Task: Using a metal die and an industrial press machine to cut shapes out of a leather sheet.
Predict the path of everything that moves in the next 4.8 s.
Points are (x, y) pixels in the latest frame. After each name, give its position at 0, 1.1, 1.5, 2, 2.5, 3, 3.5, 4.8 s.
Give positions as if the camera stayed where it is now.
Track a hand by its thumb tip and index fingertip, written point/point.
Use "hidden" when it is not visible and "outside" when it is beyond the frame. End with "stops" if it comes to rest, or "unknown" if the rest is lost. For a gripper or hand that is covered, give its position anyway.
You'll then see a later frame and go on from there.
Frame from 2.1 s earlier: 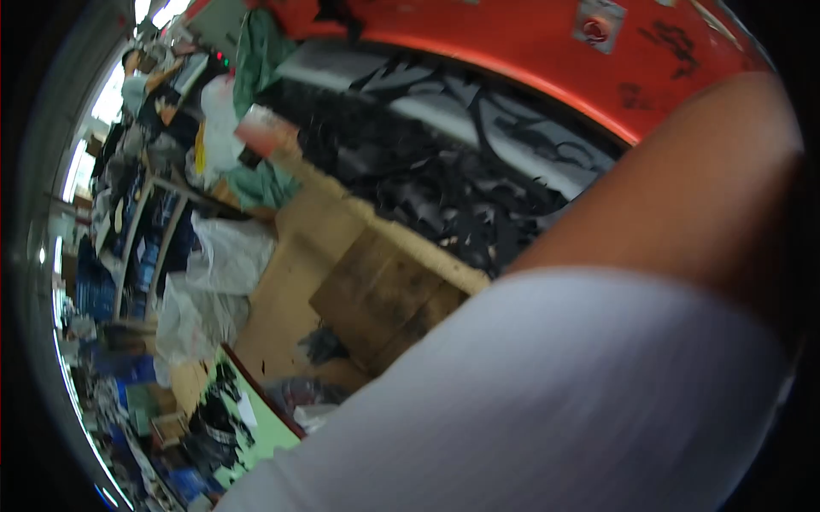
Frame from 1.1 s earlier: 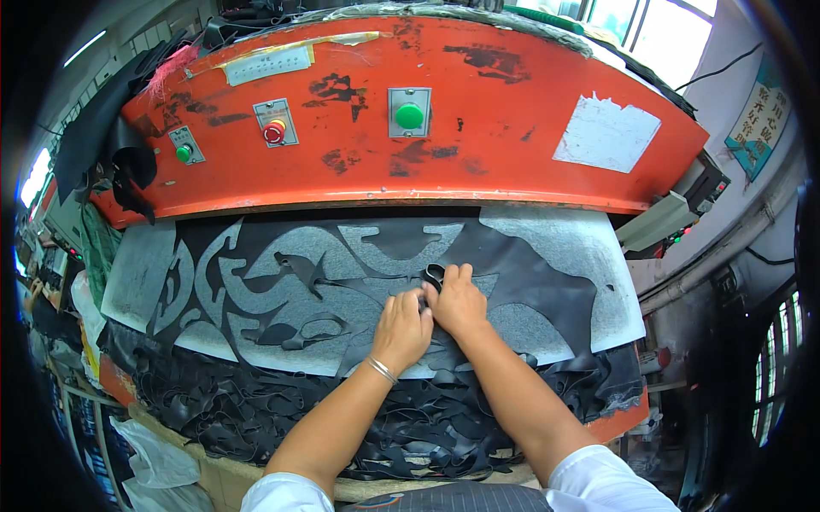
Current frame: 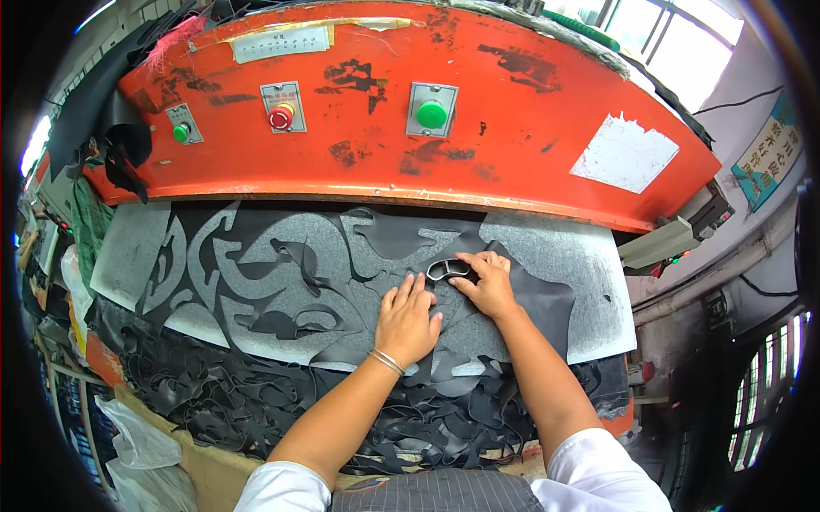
small curved metal cutting die: (447, 269) hidden hidden (419, 261) (542, 278) (568, 260) (465, 241) (461, 250)
left hand: (438, 317)/(430, 300) (329, 439)/(332, 429) (366, 469)/(372, 456) (352, 450)/(362, 444) (352, 446)/(364, 440) (356, 449)/(366, 443) (358, 452)/(370, 445) (345, 462)/(348, 455)
right hand: (453, 283)/(459, 256) (412, 476)/(417, 448) (412, 471)/(421, 443) (425, 277)/(437, 254) (534, 283)/(550, 286) (563, 272)/(570, 262) (483, 242)/(459, 233) (497, 246)/(501, 237)

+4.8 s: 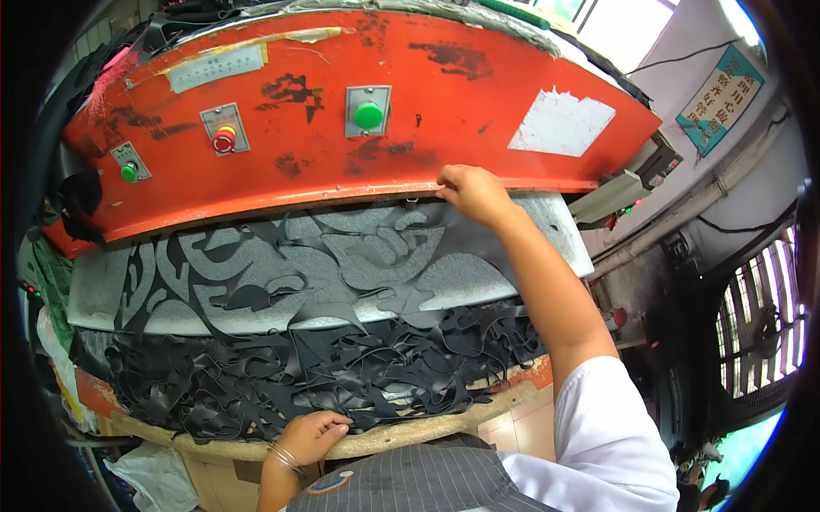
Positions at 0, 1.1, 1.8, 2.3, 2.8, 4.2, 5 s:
small curved metal cutting die: (411, 201) (416, 201) (432, 171) (449, 199) (456, 217) (446, 198) (473, 197)
left hand: (346, 430)/(347, 424) (331, 420)/(344, 415) (331, 417)/(345, 414) (326, 411)/(341, 411) (209, 270)/(201, 254) (337, 469)/(336, 461) (328, 492)/(322, 479)
right hand: (444, 192)/(447, 184) (413, 222)/(414, 197) (425, 155)/(431, 168) (442, 204)/(454, 198) (421, 171)/(441, 153) (433, 202)/(458, 200) (469, 204)/(467, 183)

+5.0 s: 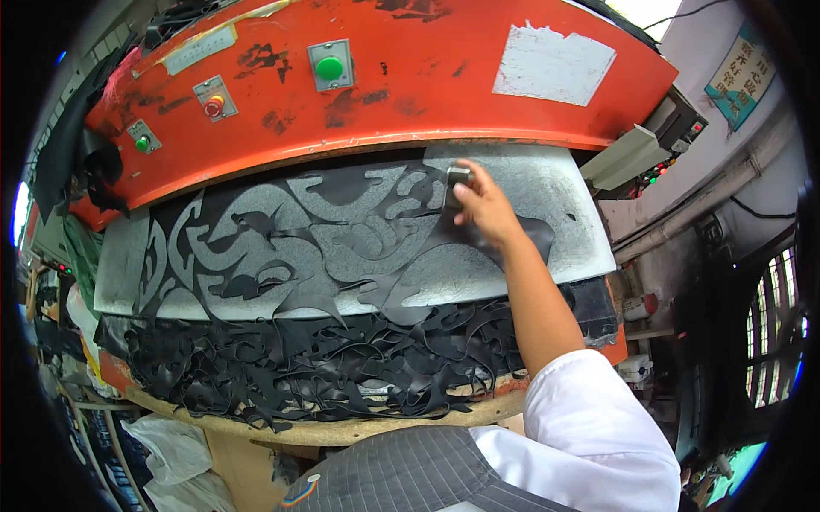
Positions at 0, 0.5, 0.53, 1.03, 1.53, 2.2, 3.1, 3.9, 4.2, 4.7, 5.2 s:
small curved metal cutting die: (457, 183) (398, 385) (401, 389) (420, 276) (450, 217) (436, 225) (436, 225) (475, 197) (471, 215) (463, 219) (463, 219)
small stack of black leather cutouts: hidden hidden hidden hidden hidden hidden (300, 402) (303, 395) (303, 396) (246, 339) (136, 267)
left hand: (298, 472)/(296, 459) (393, 408)/(388, 377) (395, 409)/(391, 379) (347, 377)/(336, 370) (346, 387)/(336, 380) (218, 292)/(223, 289) (317, 410)/(325, 406) (314, 404)/(326, 406) (314, 403)/(327, 404) (256, 336)/(267, 333) (145, 255)/(136, 241)
right hand: (453, 191)/(456, 168) (405, 408)/(394, 387) (408, 409)/(398, 388) (418, 295)/(422, 283) (439, 239)/(462, 201) (434, 242)/(475, 184) (366, 439)/(374, 409) (469, 210)/(486, 197) (455, 244)/(477, 203) (446, 243)/(472, 195) (323, 242)/(348, 232)

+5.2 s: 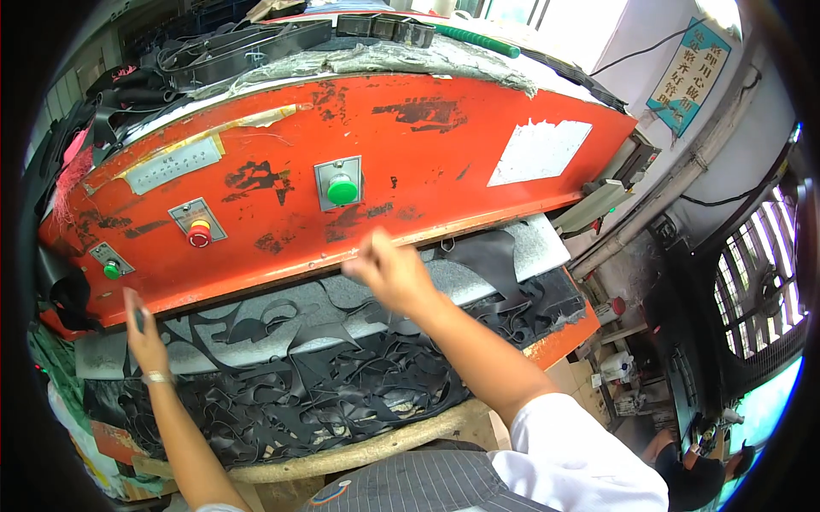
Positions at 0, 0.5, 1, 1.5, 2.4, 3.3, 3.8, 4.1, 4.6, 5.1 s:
small curved metal cutting die: (447, 243) (447, 243) (441, 236) (446, 212) hidden hidden (421, 212) (473, 208) (466, 246) (465, 240)
small stack of black leather cutouts: (140, 320) (341, 427) (331, 423) (329, 421) (209, 319) (331, 428) (328, 429) (328, 425) (326, 423) (280, 387)
left hand: (150, 307)/(136, 293) (355, 431)/(359, 423) (346, 428)/(353, 428) (343, 425)/(351, 424) (220, 310)/(220, 306) (345, 432)/(350, 427) (341, 432)/(349, 433) (339, 428)/(347, 430) (335, 424)/(346, 425) (291, 384)/(296, 380)
right hand: (348, 268)/(368, 258) (402, 447)/(409, 417) (430, 243)/(454, 240) (442, 223)/(448, 205) (419, 214)/(438, 180) (365, 298)/(376, 292) (412, 212)/(433, 213) (469, 191)/(474, 207) (458, 273)/(465, 228) (452, 266)/(467, 219)

